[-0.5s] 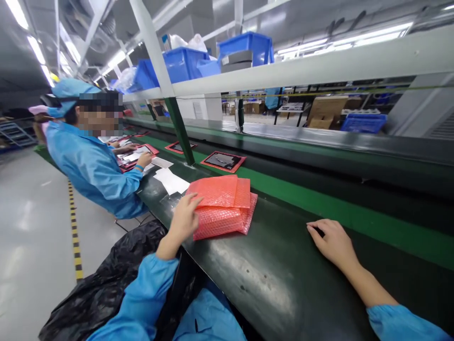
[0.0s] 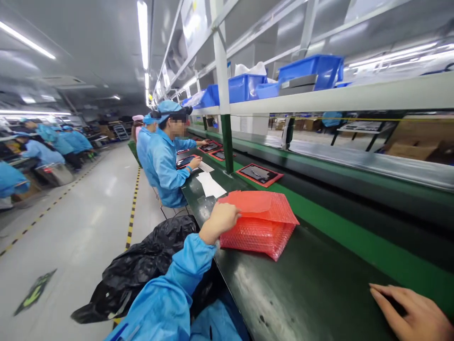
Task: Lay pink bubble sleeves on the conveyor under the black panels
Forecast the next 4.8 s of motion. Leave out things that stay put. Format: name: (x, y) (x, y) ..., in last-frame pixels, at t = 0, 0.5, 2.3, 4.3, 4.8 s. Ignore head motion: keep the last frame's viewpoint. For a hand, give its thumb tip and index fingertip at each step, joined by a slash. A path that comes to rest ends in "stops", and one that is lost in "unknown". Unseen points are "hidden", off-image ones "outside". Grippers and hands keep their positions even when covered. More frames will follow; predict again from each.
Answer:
pink bubble sleeve: (247, 204) (429, 257) outside (417, 265) (417, 265)
pink bubble sleeve: hidden (278, 213) (278, 213) (255, 201) (369, 263)
left hand: (239, 212)/(238, 215) (453, 270)/outside outside unknown

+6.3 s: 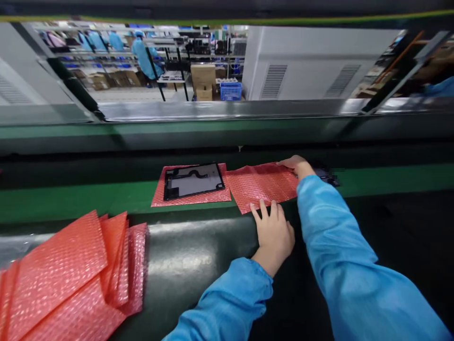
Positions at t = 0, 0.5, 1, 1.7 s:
pink bubble sleeve: (262, 186) (250, 184) (248, 183) (252, 182)
black panel: (321, 177) (298, 177) (295, 178) (304, 174)
left hand: (287, 221)/(279, 205) (268, 209)/(260, 202) (266, 210)/(258, 200) (268, 210)/(263, 199)
right hand: (273, 164)/(283, 169) (280, 166)/(285, 169) (302, 179)/(317, 179) (323, 169)/(332, 173)

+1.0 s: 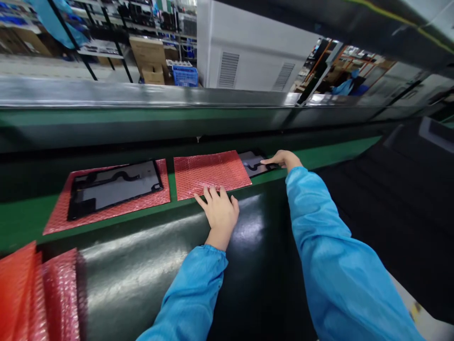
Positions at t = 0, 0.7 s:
right hand: (261, 163)/(272, 161) (276, 152)/(283, 155)

